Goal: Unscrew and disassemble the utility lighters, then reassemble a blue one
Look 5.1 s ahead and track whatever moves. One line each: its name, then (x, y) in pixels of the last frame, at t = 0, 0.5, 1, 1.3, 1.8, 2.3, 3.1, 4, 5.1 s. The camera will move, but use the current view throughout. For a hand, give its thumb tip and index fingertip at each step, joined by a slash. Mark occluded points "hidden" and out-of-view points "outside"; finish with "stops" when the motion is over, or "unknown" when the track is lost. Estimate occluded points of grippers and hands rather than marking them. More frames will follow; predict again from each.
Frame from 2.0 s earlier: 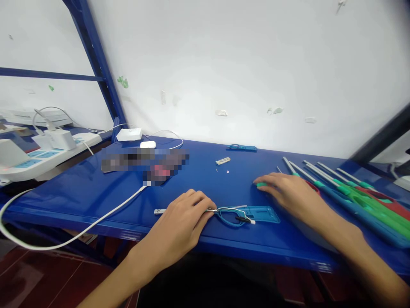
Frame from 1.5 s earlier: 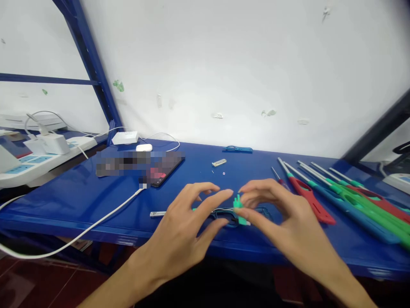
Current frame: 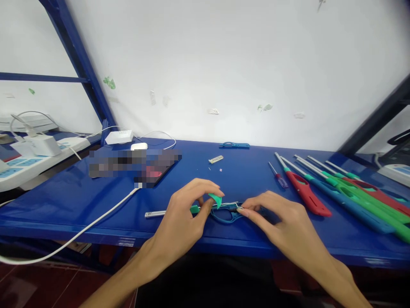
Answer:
green plastic trigger: (216, 200) (219, 208) (220, 199) (222, 200) (224, 206) (224, 209) (228, 210) (228, 210) (221, 211)
left hand: (210, 197)/(223, 198) (216, 208)/(236, 207) (221, 201)/(227, 197) (217, 199)/(224, 189) (218, 200)/(224, 201) (219, 202)/(228, 202) (218, 202)/(226, 205) (222, 206)/(226, 209) (210, 204)/(221, 209)
right hand: (243, 209)/(242, 210) (244, 210)/(243, 211) (245, 210)/(241, 208) (246, 209)/(241, 207) (244, 211)/(240, 211) (240, 207)/(239, 208) (240, 208)/(238, 209) (241, 209)/(238, 210) (246, 220)/(228, 212)

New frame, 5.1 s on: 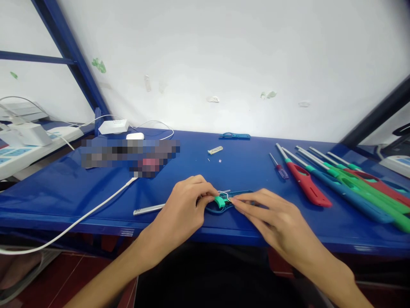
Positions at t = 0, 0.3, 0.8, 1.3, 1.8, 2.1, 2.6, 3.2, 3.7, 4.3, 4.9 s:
left hand: (209, 194)/(220, 200) (212, 194)/(222, 198) (202, 193)/(216, 193) (199, 195)/(205, 196) (200, 194)/(206, 196) (198, 194)/(207, 197) (195, 193)/(205, 196) (195, 199)/(204, 201) (197, 196)/(205, 200) (198, 196)/(204, 193) (196, 199)/(205, 199)
right hand: (245, 211)/(227, 202) (238, 210)/(230, 195) (224, 208)/(219, 194) (225, 205)/(218, 199) (227, 203)/(215, 199) (225, 204)/(215, 197) (227, 208)/(215, 205) (226, 208)/(215, 204) (233, 193)/(222, 188) (230, 198)/(221, 197) (234, 193)/(227, 190)

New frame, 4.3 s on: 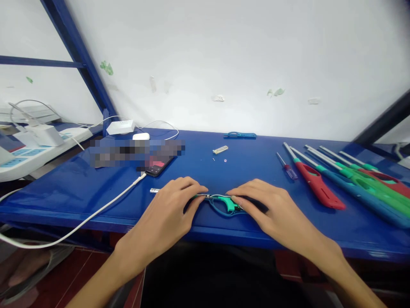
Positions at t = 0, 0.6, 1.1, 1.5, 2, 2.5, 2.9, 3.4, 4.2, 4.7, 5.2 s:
small translucent fuel tank: (220, 150) (220, 150) (220, 150) (220, 150) (220, 150) (220, 150) (220, 149) (232, 148) (236, 193) (234, 190) (239, 191)
left hand: (204, 195)/(210, 193) (202, 199)/(210, 198) (193, 198)/(209, 201) (192, 199)/(209, 203) (192, 199)/(210, 201) (194, 198)/(210, 201) (203, 193)/(210, 197) (202, 194)/(212, 188) (212, 205)/(222, 199) (214, 199)/(216, 197) (213, 198)/(219, 195)
right hand: (237, 198)/(227, 197) (240, 193)/(233, 190) (246, 203)/(230, 201) (265, 213)/(236, 207) (259, 204)/(235, 203) (270, 196)/(250, 194) (224, 154)/(217, 145) (225, 160)/(224, 153) (209, 201)/(215, 207) (213, 199)/(213, 205) (215, 196)/(213, 201)

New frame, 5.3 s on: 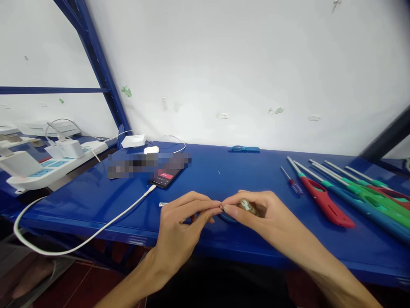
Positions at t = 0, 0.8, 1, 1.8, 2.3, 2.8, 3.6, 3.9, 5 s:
opened blue utility lighter with metal nozzle: (227, 216) (227, 216) (227, 216) (227, 216) (227, 216) (227, 216) (227, 216) (235, 212) (243, 215)
small translucent fuel tank: (248, 206) (234, 216) (234, 217) (230, 207) (229, 209) (222, 208) (243, 192) (268, 187) (264, 206)
left hand: (219, 208)/(225, 208) (214, 205)/(220, 209) (215, 207)/(222, 210) (220, 210)/(221, 217) (221, 210)/(220, 219) (215, 206)/(213, 220) (217, 203)/(221, 215) (234, 201)/(239, 203) (239, 203)/(242, 210)
right hand: (224, 208)/(219, 212) (218, 215)/(224, 230) (219, 218)/(224, 229) (233, 205)/(226, 212) (232, 209)/(224, 211) (236, 206)/(217, 202) (243, 196)/(233, 193) (272, 194)/(259, 187) (260, 207)/(249, 205)

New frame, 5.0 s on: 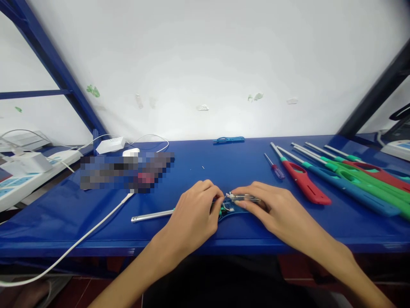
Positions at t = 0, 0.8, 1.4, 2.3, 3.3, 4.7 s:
small translucent fuel tank: (242, 198) (241, 199) (242, 196) (242, 197) (236, 201) (235, 203)
right hand: (240, 199)/(232, 198) (240, 200)/(230, 196) (242, 197)/(233, 194) (245, 199)/(234, 196) (245, 206)/(230, 200) (245, 207)/(231, 202)

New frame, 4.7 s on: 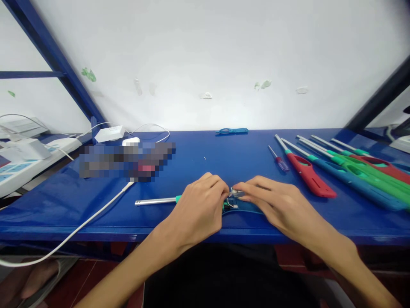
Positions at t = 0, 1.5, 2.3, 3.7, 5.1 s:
small translucent fuel tank: (238, 193) (247, 199) (245, 201) (241, 199) (246, 201)
left hand: (223, 193)/(228, 200) (223, 213)/(227, 199) stops
right hand: (248, 197)/(233, 192) (246, 203)/(235, 200) (249, 205)/(231, 198) (251, 199)/(229, 193) (250, 219)/(228, 200)

